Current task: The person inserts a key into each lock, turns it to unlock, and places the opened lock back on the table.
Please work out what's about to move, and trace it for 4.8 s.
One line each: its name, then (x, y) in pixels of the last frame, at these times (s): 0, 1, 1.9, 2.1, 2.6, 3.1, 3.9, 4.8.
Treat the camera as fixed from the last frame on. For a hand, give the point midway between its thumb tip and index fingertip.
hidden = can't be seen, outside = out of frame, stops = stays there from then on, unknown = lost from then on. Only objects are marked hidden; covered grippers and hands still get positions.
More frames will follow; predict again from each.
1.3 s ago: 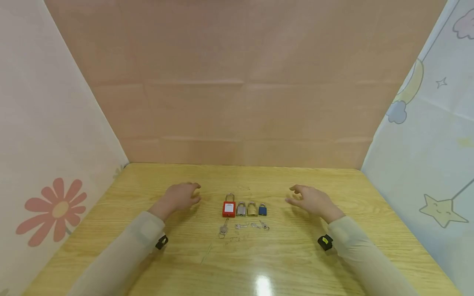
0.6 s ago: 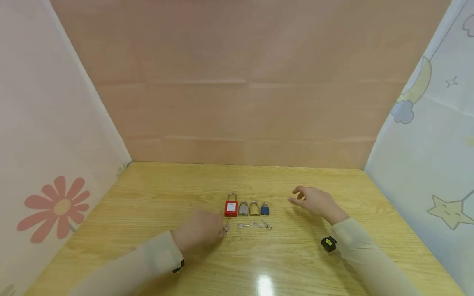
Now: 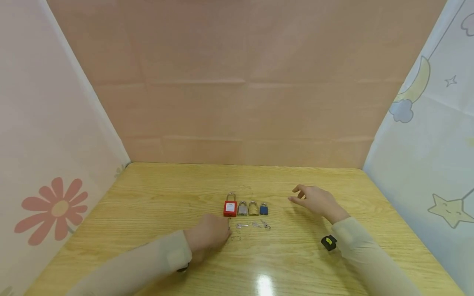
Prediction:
red padlock with white label: (230, 207) (230, 207) (230, 207) (230, 207) (230, 207) (230, 209) (232, 195) (257, 188)
large silver key with ring: hidden hidden (219, 200) (218, 196) (215, 192) (213, 190) (211, 187) (215, 190)
left hand: (227, 238) (226, 234) (225, 198) (222, 198) (218, 195) (216, 194) (214, 190) (218, 193)
right hand: (296, 197) (297, 197) (297, 199) (296, 199) (266, 194) (230, 207) (234, 195) (261, 187)

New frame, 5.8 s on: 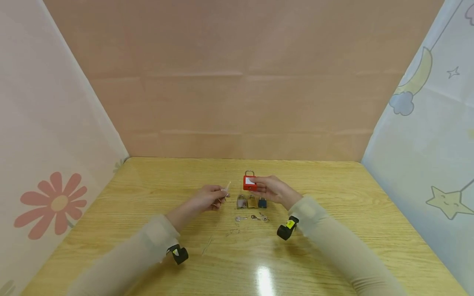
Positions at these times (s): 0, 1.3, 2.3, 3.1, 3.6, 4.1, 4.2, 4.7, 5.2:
red padlock with white label: (250, 182) (247, 181) (245, 180) (244, 181) (243, 181) (244, 182) (245, 182) (244, 185) (241, 190)
large silver key with ring: (227, 190) (244, 194) (242, 192) (242, 193) (242, 193) (244, 194) (244, 194) (245, 199) (241, 204)
left hand: (231, 196) (251, 201) (251, 197) (250, 198) (248, 203) (244, 205) (245, 206) (241, 169) (242, 174)
right hand: (256, 180) (252, 180) (251, 181) (249, 181) (249, 181) (250, 182) (250, 183) (249, 185) (246, 190)

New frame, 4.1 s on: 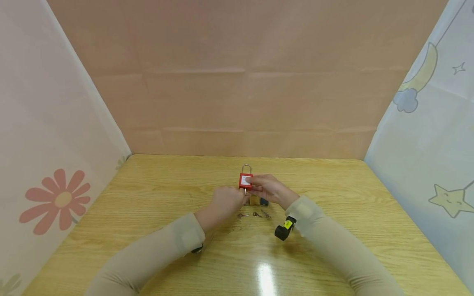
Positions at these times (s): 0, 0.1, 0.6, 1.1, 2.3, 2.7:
red padlock with white label: (246, 180) (246, 180) (245, 183) (242, 188) (237, 191) hidden
large silver key with ring: (245, 192) (245, 192) (246, 197) (242, 202) (238, 206) hidden
left hand: (245, 202) (246, 203) (242, 167) (244, 172) (247, 173) unknown
right hand: (251, 180) (251, 180) (251, 182) (247, 187) (242, 190) unknown

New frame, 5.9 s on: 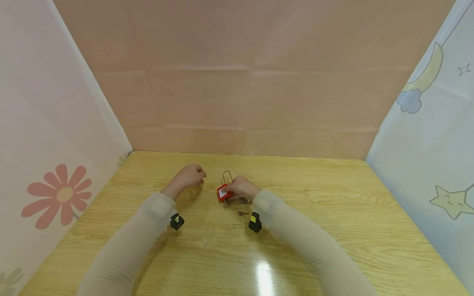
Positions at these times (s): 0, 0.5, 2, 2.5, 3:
right hand: (225, 192) (226, 192) (228, 193) (232, 184) unknown

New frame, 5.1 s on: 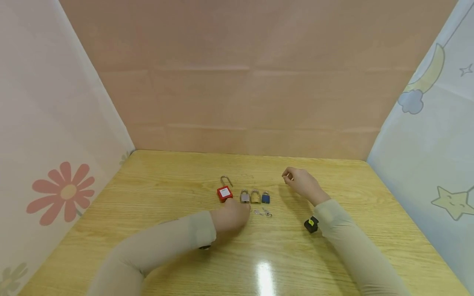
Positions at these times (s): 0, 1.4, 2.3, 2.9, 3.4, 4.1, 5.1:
small silver padlock: (244, 197) (244, 197) (242, 198) (241, 192) (239, 186) (253, 181) (252, 179)
left hand: (244, 218) (230, 191) (230, 190) (231, 190) (230, 188) (233, 188) (239, 193)
right hand: (288, 179) (277, 181) (247, 198) (244, 201) (244, 193) (253, 184) (254, 179)

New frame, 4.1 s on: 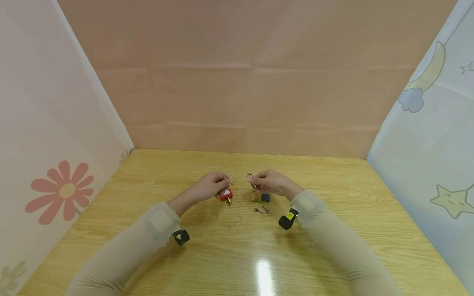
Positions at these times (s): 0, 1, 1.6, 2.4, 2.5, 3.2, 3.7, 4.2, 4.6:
small silver key: (230, 180) (237, 183) (247, 187) (246, 185) (247, 184) (245, 183) (244, 183) (246, 182) hidden
left hand: (233, 187) (238, 192) (249, 195) (250, 191) (250, 191) (251, 188) (247, 193) (253, 193) unknown

